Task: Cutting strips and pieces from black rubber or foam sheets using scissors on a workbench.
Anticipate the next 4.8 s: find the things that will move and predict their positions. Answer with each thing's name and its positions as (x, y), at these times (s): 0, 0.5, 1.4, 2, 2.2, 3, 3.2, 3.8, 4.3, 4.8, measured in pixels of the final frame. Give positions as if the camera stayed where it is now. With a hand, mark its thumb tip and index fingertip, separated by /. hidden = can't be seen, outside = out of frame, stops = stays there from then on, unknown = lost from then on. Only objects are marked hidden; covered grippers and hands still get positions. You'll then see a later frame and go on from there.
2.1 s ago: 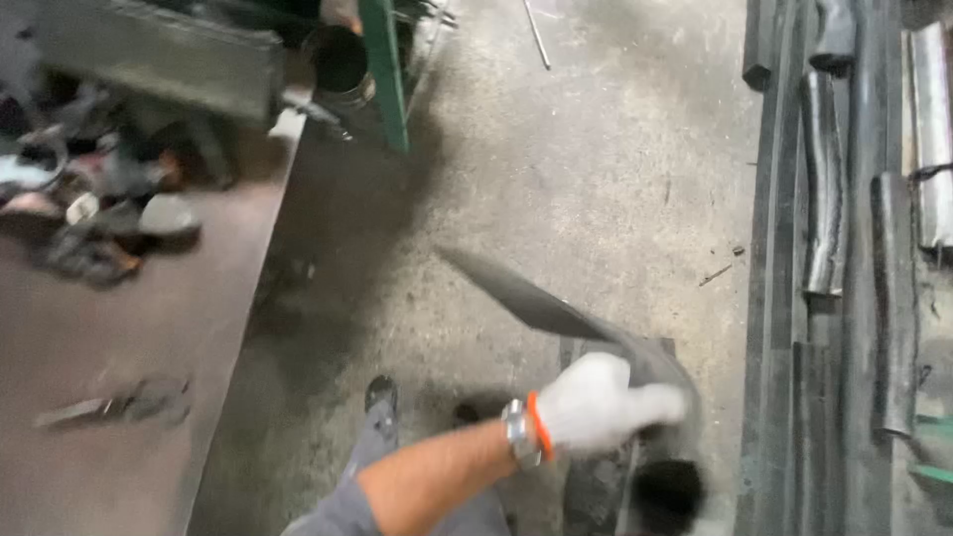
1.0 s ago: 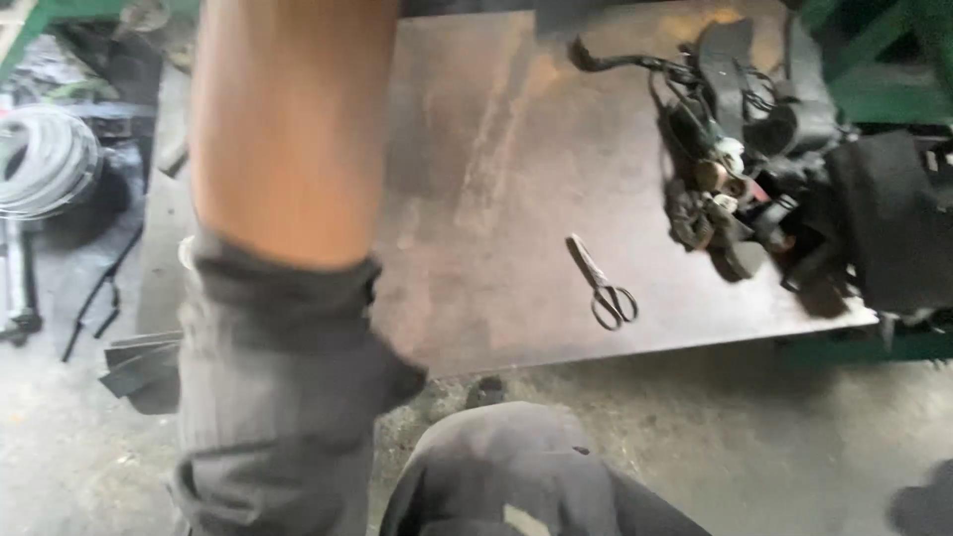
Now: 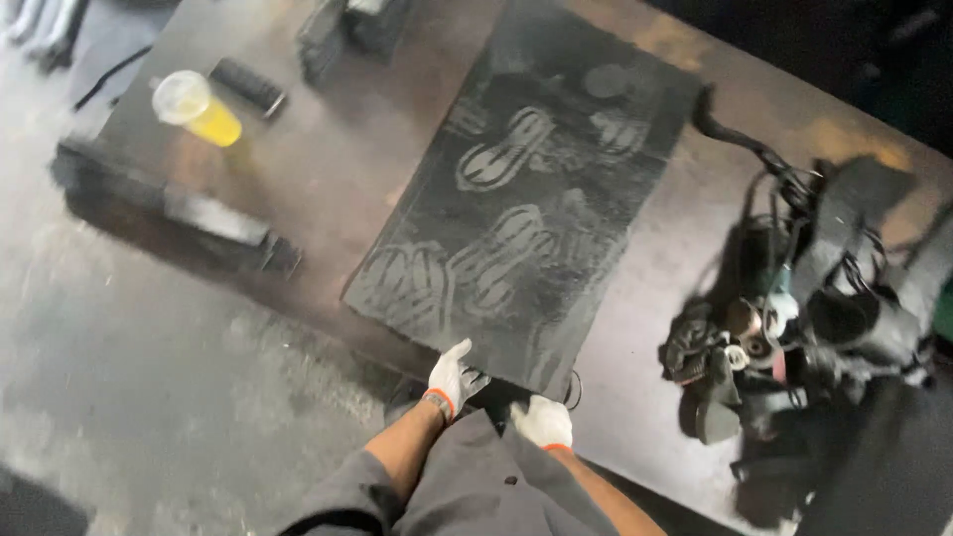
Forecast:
large black rubber sheet with shoe prints: (529, 201) (532, 213) (512, 265) (544, 262) (544, 266) (555, 285) (555, 286) (555, 286) (557, 278) (553, 273)
metal scissors: (570, 390) (588, 380) (605, 445) (649, 450) (633, 450) (587, 452) (583, 446) (583, 446) (583, 443) (578, 437)
left hand: (467, 344)/(475, 351) (483, 348)/(473, 361) (481, 392)/(485, 405) (549, 425)/(554, 436) (547, 429)/(545, 438) (547, 434)/(536, 433) (547, 436)/(538, 434) (547, 436)/(537, 435) (540, 431)/(506, 424) (538, 431)/(504, 422)
right hand: (508, 402)/(528, 407) (579, 397)/(603, 381) (618, 475)/(631, 476) (670, 473)/(683, 468) (648, 465)/(663, 467) (591, 460)/(608, 469) (585, 454)/(607, 462) (584, 456)/(603, 459) (587, 457)/(607, 454) (590, 456)/(604, 449)

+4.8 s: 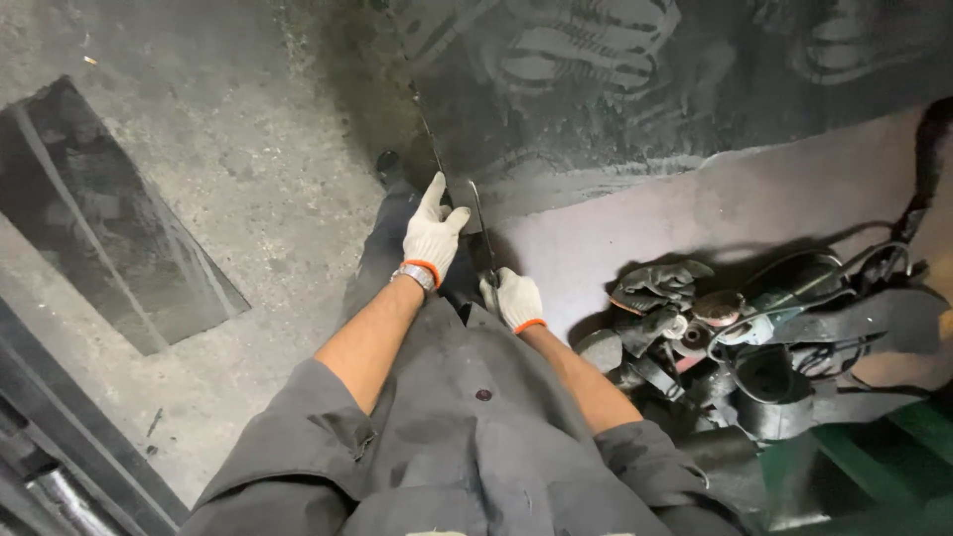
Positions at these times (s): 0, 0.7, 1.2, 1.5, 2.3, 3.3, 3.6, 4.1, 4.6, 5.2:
large black rubber sheet with shoe prints: (655, 71) (656, 54) (657, 46) (664, 43) (660, 3) outside outside outside outside outside
metal scissors: (490, 253) (484, 222) (479, 220) (481, 202) (464, 176) (457, 134) (455, 130) (451, 113) (439, 80) (438, 79)
left hand: (463, 211)/(437, 174) (466, 194)/(433, 157) (448, 164)/(418, 131) (449, 166)/(423, 133) (435, 114)/(401, 74) (422, 85)/(395, 61) (413, 50)/(383, 22) (403, 36)/(382, 17) outside outside
right hand: (481, 278)/(496, 285) (472, 243)/(482, 254) (474, 242)/(488, 248) (474, 224)/(478, 238) (467, 198)/(480, 209) (454, 153)/(471, 168) (446, 153)/(468, 168) (447, 132)/(465, 151) (433, 107)/(454, 125) (438, 98)/(454, 123)

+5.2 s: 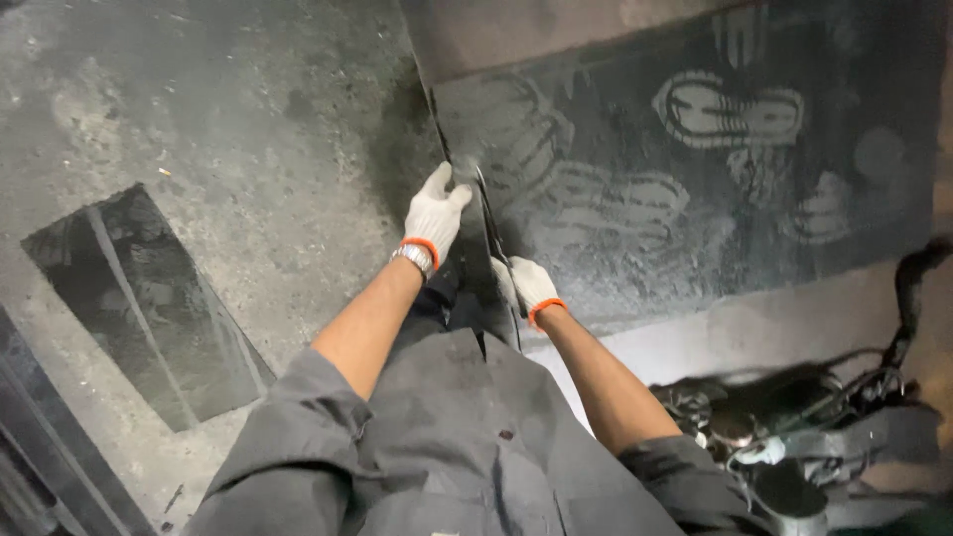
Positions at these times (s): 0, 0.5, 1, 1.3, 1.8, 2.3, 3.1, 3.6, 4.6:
large black rubber sheet with shoe prints: (697, 171) (698, 164) (704, 170) (704, 159) (702, 165) (714, 171) (714, 171) (703, 184) (696, 197)
metal scissors: (494, 238) (487, 198) (487, 205) (480, 176) (471, 156) (567, 272) (575, 287) (573, 347) (571, 390)
narrow black rubber strip: hidden hidden hidden hidden (464, 209) (704, 66) outside outside hidden
left hand: (463, 185)/(445, 163) (460, 172)/(443, 150) (456, 150)/(436, 122) (455, 147)/(437, 123) (457, 149)/(454, 156) (739, 103)/(714, 99) (501, 210)/(490, 203) (533, 265)/(509, 270) (517, 278)/(496, 261)
right hand: (495, 256)/(505, 270) (484, 222)/(498, 232) (481, 227)/(496, 237) (479, 195)/(494, 213) (471, 186)/(483, 195) (556, 254)/(559, 260) (553, 301)/(552, 318) (561, 360)/(559, 377) (568, 421)/(574, 420)

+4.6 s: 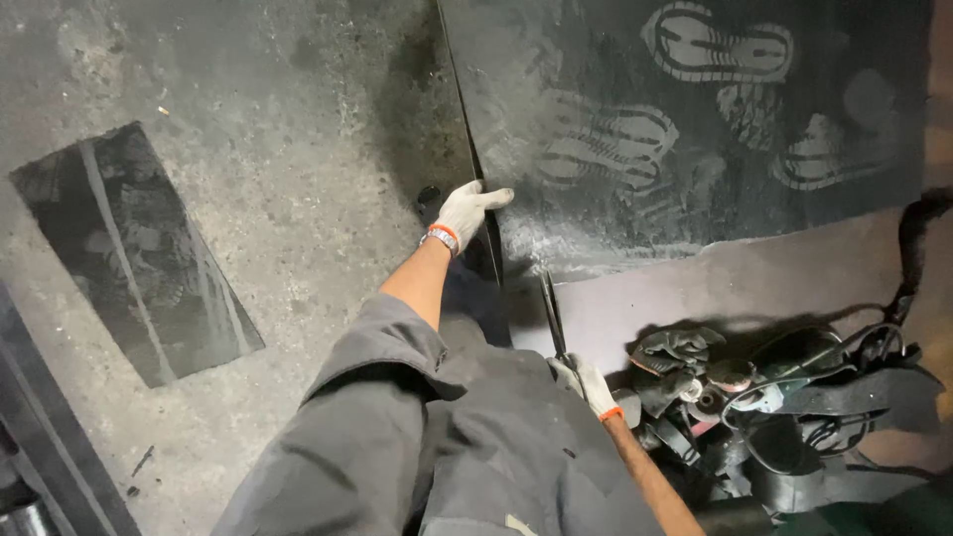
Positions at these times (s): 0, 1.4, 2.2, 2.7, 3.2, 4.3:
large black rubber sheet with shoe prints: (692, 119) (672, 191) (673, 192) (671, 180) (681, 168) (683, 129)
metal scissors: (557, 335) (534, 329) (525, 323) (526, 297) (520, 290) (515, 254)
left hand: (508, 192)/(487, 185) (519, 282)/(506, 285) (513, 278)/(497, 281) (519, 277)/(503, 284) (507, 240)/(490, 243) (495, 194)/(480, 200)
right hand: (552, 364)/(559, 368) (525, 350)/(544, 359) (524, 351)/(537, 356) (516, 312)/(527, 322) (517, 319)/(528, 326) (514, 279)/(522, 291)

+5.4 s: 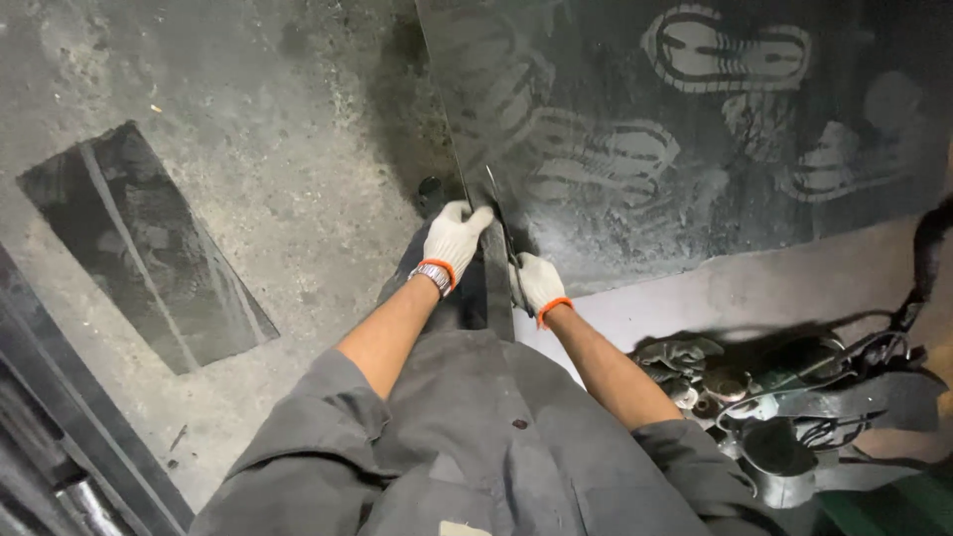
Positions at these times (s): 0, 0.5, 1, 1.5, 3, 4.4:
large black rubber sheet with shoe prints: (692, 122) (697, 126) (696, 120) (701, 119) (707, 106) (716, 90)
metal scissors: (508, 241) (500, 237) (493, 200) (490, 204) (479, 166) (469, 114)
left hand: (488, 215)/(472, 214) (473, 191)/(450, 159) (475, 185)/(452, 161) (465, 147)/(441, 115) (449, 103)/(426, 74) (434, 55)/(420, 32)
right hand: (507, 262)/(517, 267) (497, 261)/(515, 268) (495, 222)/(507, 237) (489, 225)/(503, 236) (474, 188)/(493, 200) (462, 131)/(482, 154)

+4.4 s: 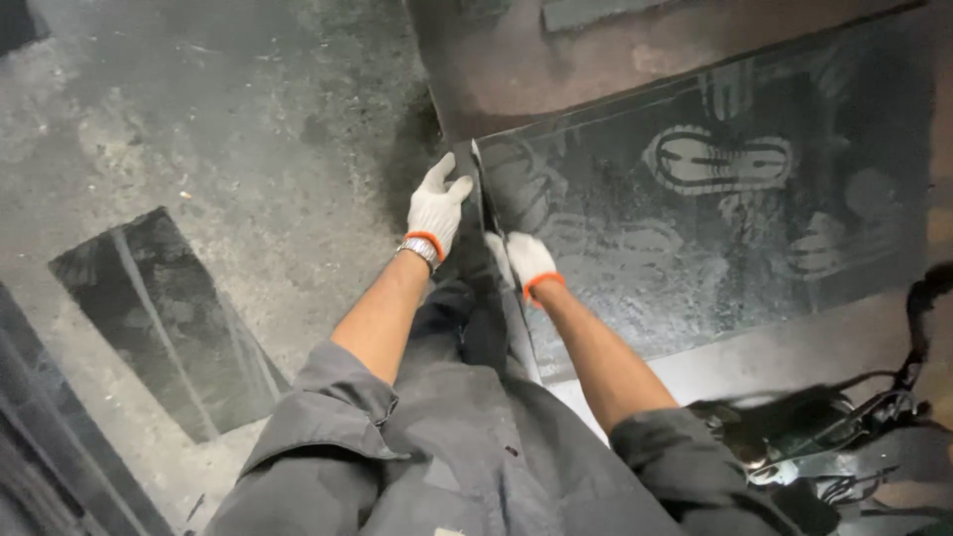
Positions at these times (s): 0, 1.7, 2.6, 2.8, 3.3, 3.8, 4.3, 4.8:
large black rubber sheet with shoe prints: (715, 201) (712, 227) (722, 244) (693, 240) (688, 247) (686, 288) (686, 299) (680, 297)
metal scissors: (491, 216) (569, 338) (597, 398) (597, 418) (590, 459) (568, 443) (560, 427) (547, 405)
narrow black rubber strip: (488, 268) (647, 40) (647, 40) (647, 40) hidden hidden hidden hidden
left hand: (463, 179)/(448, 155) (495, 268)/(494, 267) (544, 329)/(527, 329) (530, 324)/(513, 333) (522, 313)/(509, 325) (542, 400)/(530, 390) (541, 401)/(540, 395) (535, 394)/(510, 359)
right hand: (486, 233)/(503, 248) (558, 354)/(562, 368) (569, 387)/(571, 394) (587, 436)/(590, 446) (581, 475)/(593, 481) (561, 464)/(571, 472) (549, 449)/(563, 458) (548, 435)/(557, 435)

